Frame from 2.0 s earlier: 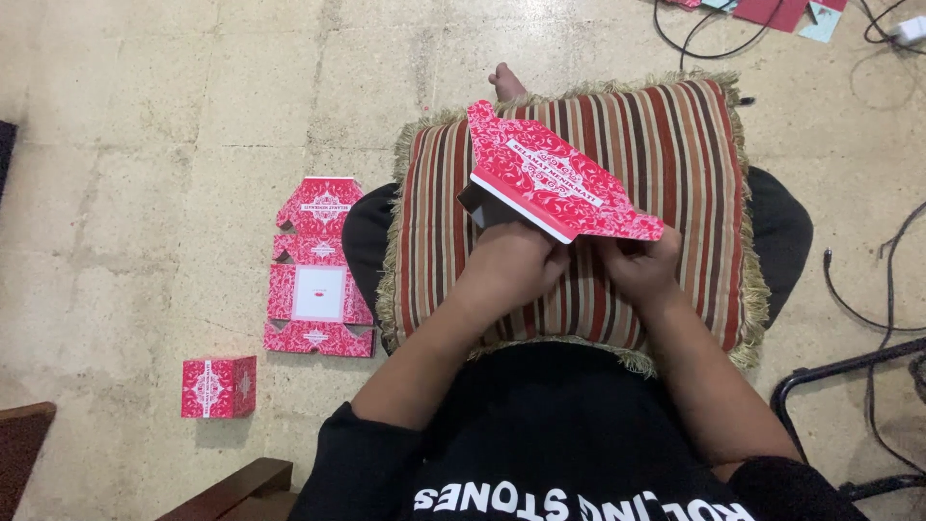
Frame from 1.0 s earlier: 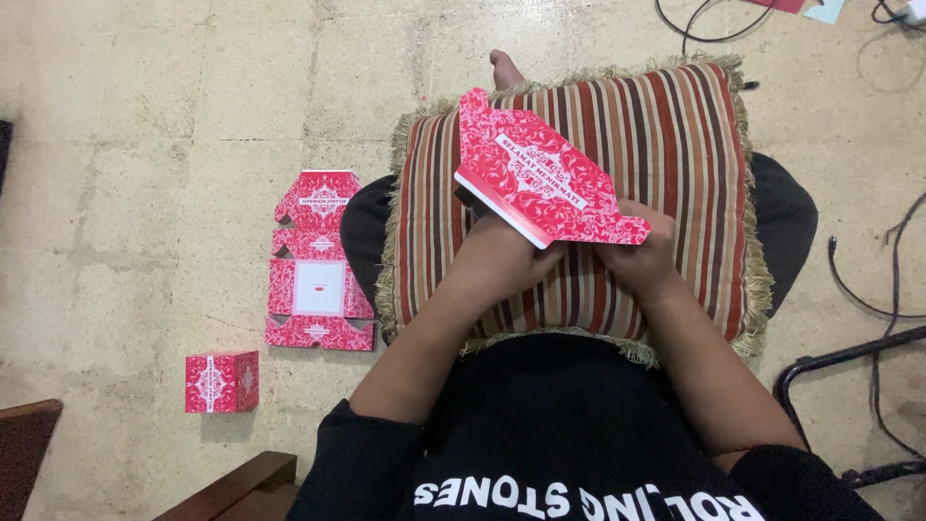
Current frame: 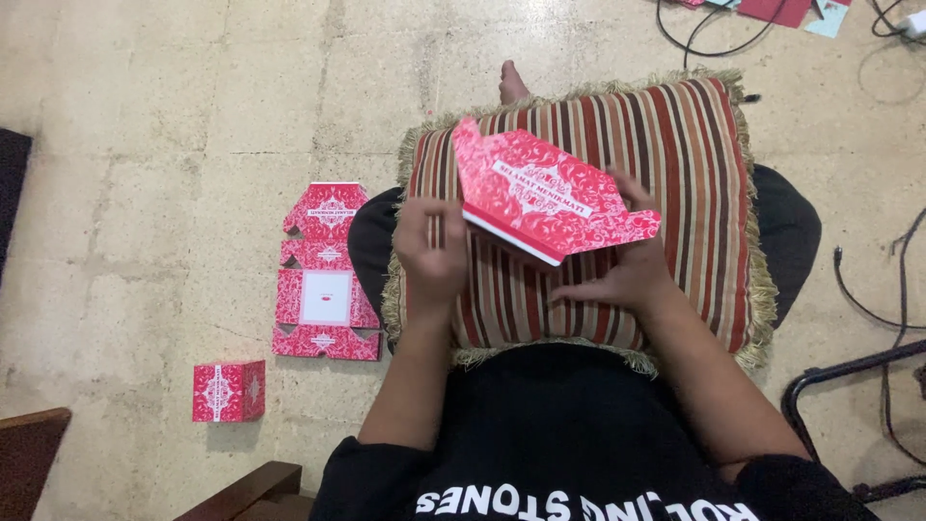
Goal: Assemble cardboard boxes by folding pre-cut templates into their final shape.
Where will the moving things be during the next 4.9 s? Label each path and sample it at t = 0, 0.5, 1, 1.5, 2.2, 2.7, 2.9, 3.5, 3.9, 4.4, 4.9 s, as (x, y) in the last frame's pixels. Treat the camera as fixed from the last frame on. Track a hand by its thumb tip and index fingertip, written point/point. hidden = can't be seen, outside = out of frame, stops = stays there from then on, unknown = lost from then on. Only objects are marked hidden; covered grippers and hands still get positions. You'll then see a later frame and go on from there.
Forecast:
pink patterned cardboard box: (543, 203) (557, 235) (553, 253) (530, 223) (567, 254) (549, 280) (553, 292) (583, 284) (590, 287) (594, 284) (596, 277)
left hand: (457, 206)/(456, 217) (461, 255)/(499, 164) (521, 214)/(521, 209) (504, 201)/(501, 219) (493, 234)/(523, 177) (541, 236)/(521, 234) (550, 231)/(529, 229) (519, 185)/(524, 204) (527, 190)/(525, 219) (537, 197)/(530, 229) (543, 205)/(533, 234)
right hand: (545, 295)/(605, 182) (609, 315)/(612, 195) (628, 250)/(617, 212) (648, 219)/(681, 163) (630, 266)/(578, 213) (615, 287)/(567, 237) (620, 208)/(635, 163) (559, 240)/(575, 223) (565, 240)/(577, 217) (568, 235)/(583, 212) (578, 225)/(593, 203)

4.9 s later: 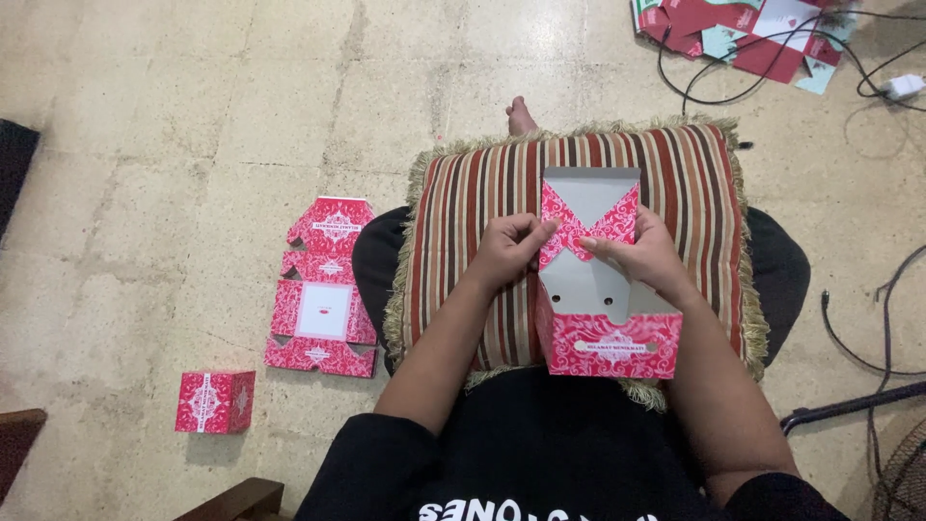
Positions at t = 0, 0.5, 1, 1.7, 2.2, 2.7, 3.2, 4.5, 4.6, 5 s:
pink patterned cardboard box: (602, 294) (601, 293) (600, 290) (568, 288) (563, 286) (562, 271) (571, 272) (581, 259) (573, 258) (582, 262)
left hand: (554, 222)/(543, 250) (560, 230)/(540, 252) (566, 242)/(542, 261) (591, 244)/(573, 251) (581, 241)/(567, 246) (565, 227)/(553, 236) (577, 227)/(558, 218) (516, 215)/(501, 174) (519, 216)/(511, 172) (496, 324)/(547, 200)
right hand: (587, 243)/(602, 224) (581, 239)/(599, 216) (589, 238)/(607, 218) (622, 196)/(608, 234) (610, 201)/(615, 250) (591, 219)/(595, 249) (592, 222)/(593, 231) (616, 233)/(631, 197) (620, 226)/(657, 161) (630, 229)/(663, 166)

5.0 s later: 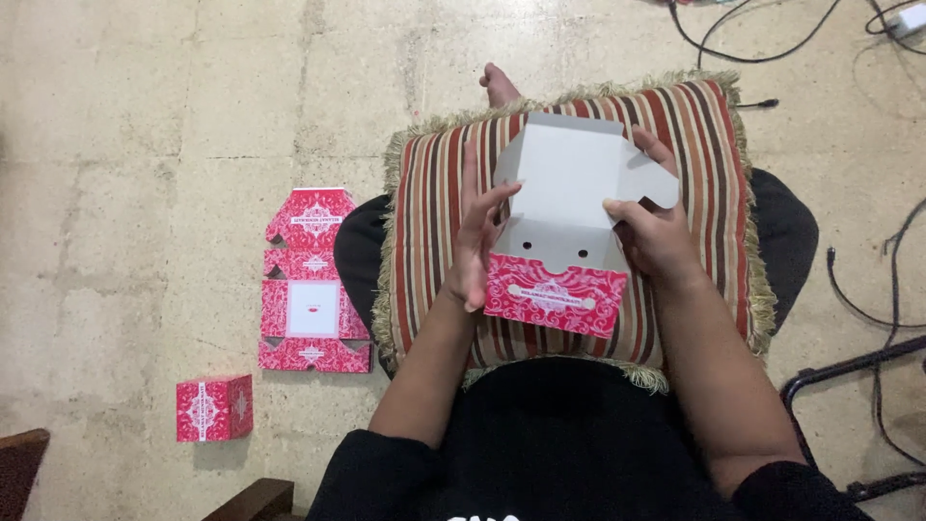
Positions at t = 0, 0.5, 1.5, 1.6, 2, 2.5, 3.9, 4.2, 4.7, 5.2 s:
pink patterned cardboard box: (561, 246) (540, 196) (547, 193) (548, 192) (574, 186) (603, 210) (581, 218) (562, 223) (567, 241) (573, 253)
left hand: (472, 323)/(518, 183) (538, 252)/(525, 205) (540, 233)/(519, 191) (540, 230)/(517, 190) (541, 273)/(510, 169) (500, 225)/(490, 167) (550, 284)/(501, 174) (554, 291)/(486, 155) (553, 300)/(516, 205) (558, 309)/(517, 220)
right hand: (611, 204)/(644, 133) (623, 213)/(649, 133) (603, 210)/(619, 158) (615, 216)/(614, 161) (573, 249)/(609, 170) (603, 246)/(612, 180) (612, 265)/(640, 159) (588, 280)/(645, 142) (590, 294)/(619, 182) (588, 304)/(627, 207)

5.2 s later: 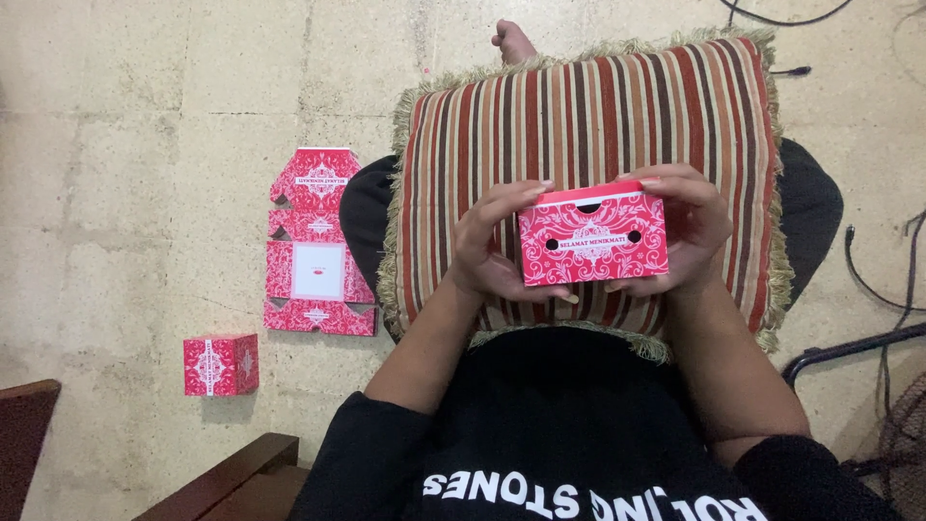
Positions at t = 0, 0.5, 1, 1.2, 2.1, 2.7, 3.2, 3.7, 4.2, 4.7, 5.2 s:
pink patterned cardboard box: (593, 236) (596, 235) (297, 155) (109, 293) (192, 360) (190, 363) (188, 376) stops
pink patterned cardboard box: (220, 365) (220, 365) (220, 365) (220, 365) (220, 365) (220, 365) (220, 365) (220, 365) (220, 365) (240, 371) (241, 369)
left hand: (574, 294)/(536, 199) (561, 291)/(540, 191) (325, 216)/(242, 201) (152, 307)/(87, 318) (247, 354)/(181, 388) (224, 352)/(180, 378) (236, 372)/(175, 392) (242, 380)/(183, 400) (244, 382)/(179, 407) (238, 375)/(220, 402) (241, 373)/(219, 395)
right hand: (605, 289)/(655, 188) (612, 285)/(683, 193) (670, 206)/(707, 126) (651, 195)/(677, 142) (685, 200)/(689, 146) (689, 198)/(695, 143) (697, 201)/(698, 144) (694, 196)/(696, 142) (677, 186)/(697, 144) (672, 184)/(694, 145) (670, 180)/(691, 142)

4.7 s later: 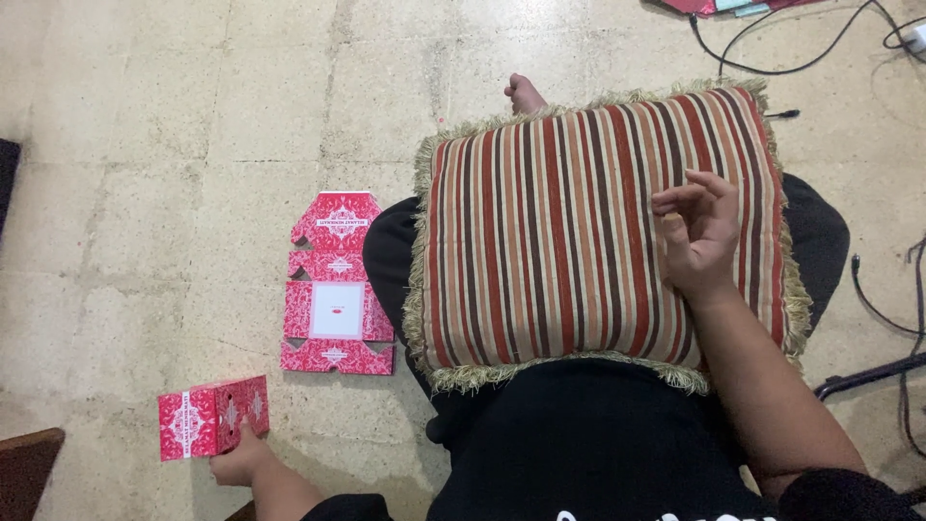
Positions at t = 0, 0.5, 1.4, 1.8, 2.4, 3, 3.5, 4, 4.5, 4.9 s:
pink patterned cardboard box: (198, 420) (198, 420) (211, 422) (214, 409) stops
flat pink box template with grey back: (337, 284) (337, 284) (337, 284) (337, 284) (337, 284) (333, 275) (331, 271) (312, 227) (482, 106) (625, 262)
left hand: (243, 415)/(224, 445) (247, 414)/(223, 437) (264, 428)/(245, 447) (368, 382)/(330, 401) (394, 346)/(374, 341) (380, 348)/(369, 341) (327, 331)/(327, 332) (220, 212)/(219, 223) (301, 63)/(285, 84) (444, 44)/(442, 90)
right hand: (669, 214)/(686, 178) (667, 210)/(683, 176) (664, 207)/(683, 169) (662, 208)/(681, 173) (643, 199)/(663, 167) (639, 199)/(648, 177) (640, 198)/(643, 184) (639, 198)/(643, 191) (660, 194)/(653, 187) (767, 153)/(718, 137)

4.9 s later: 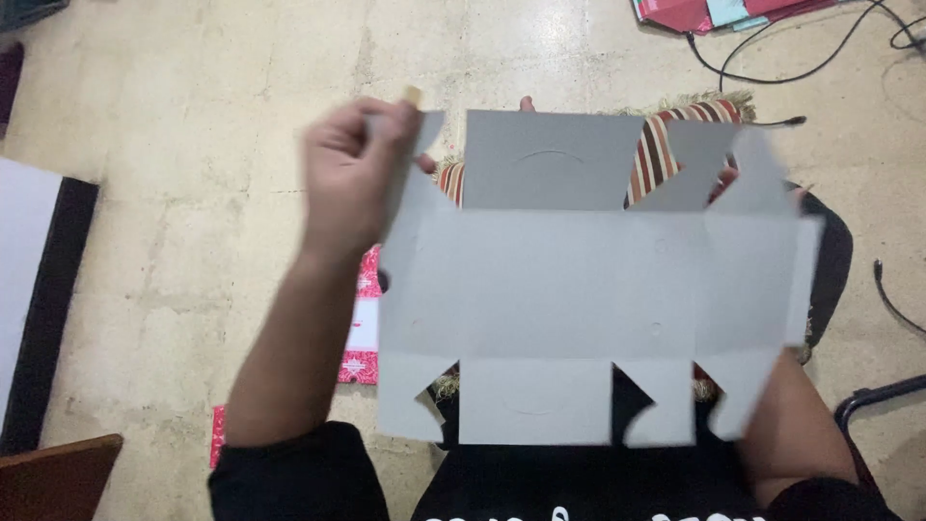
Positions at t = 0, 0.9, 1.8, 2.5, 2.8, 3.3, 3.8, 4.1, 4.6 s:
flat pink box template with grey back: (593, 282) (593, 243) (608, 236) (610, 227) stops
left hand: (412, 103)/(417, 139) (427, 220)/(430, 226) (525, 264)/(514, 215) (534, 265)/(520, 216) (537, 265)/(516, 214) (495, 210)/(493, 225) (492, 221)/(494, 243) stops
right hand: (752, 171)/(705, 158) (718, 210)/(740, 167) (578, 280)/(587, 215) (561, 298)/(544, 254) (552, 312)/(542, 259) (551, 351)/(540, 262) stops

